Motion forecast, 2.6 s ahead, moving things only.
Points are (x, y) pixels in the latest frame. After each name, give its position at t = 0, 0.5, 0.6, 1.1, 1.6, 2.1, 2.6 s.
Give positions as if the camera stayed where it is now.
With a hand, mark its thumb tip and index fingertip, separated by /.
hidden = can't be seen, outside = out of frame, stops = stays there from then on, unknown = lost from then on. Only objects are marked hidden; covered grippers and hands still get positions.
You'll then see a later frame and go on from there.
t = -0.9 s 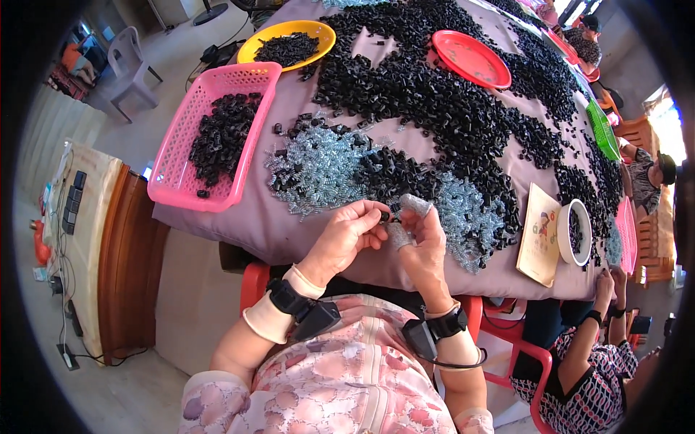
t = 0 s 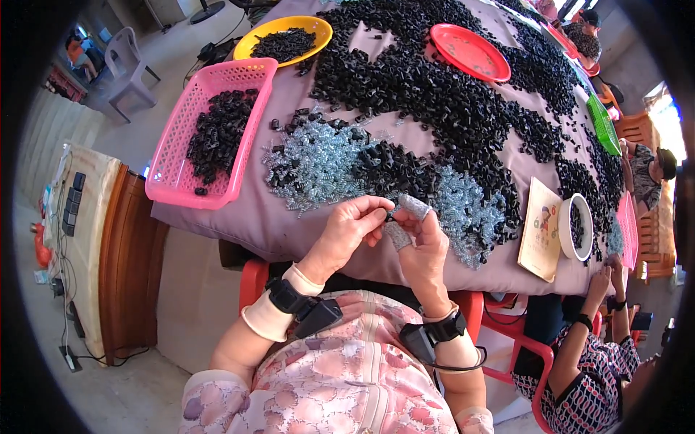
small black plastic part: (390, 215) (391, 218) (391, 219) (400, 227) stops
left hand: (383, 210)/(394, 208) (385, 216)/(393, 211) (385, 216)/(392, 209) (397, 220)/(394, 208) (395, 224)/(393, 209) stops
right hand: (396, 230)/(404, 207) (385, 233)/(399, 209) (380, 235)/(395, 210) (388, 237)/(393, 215) (391, 239)/(394, 219) stops

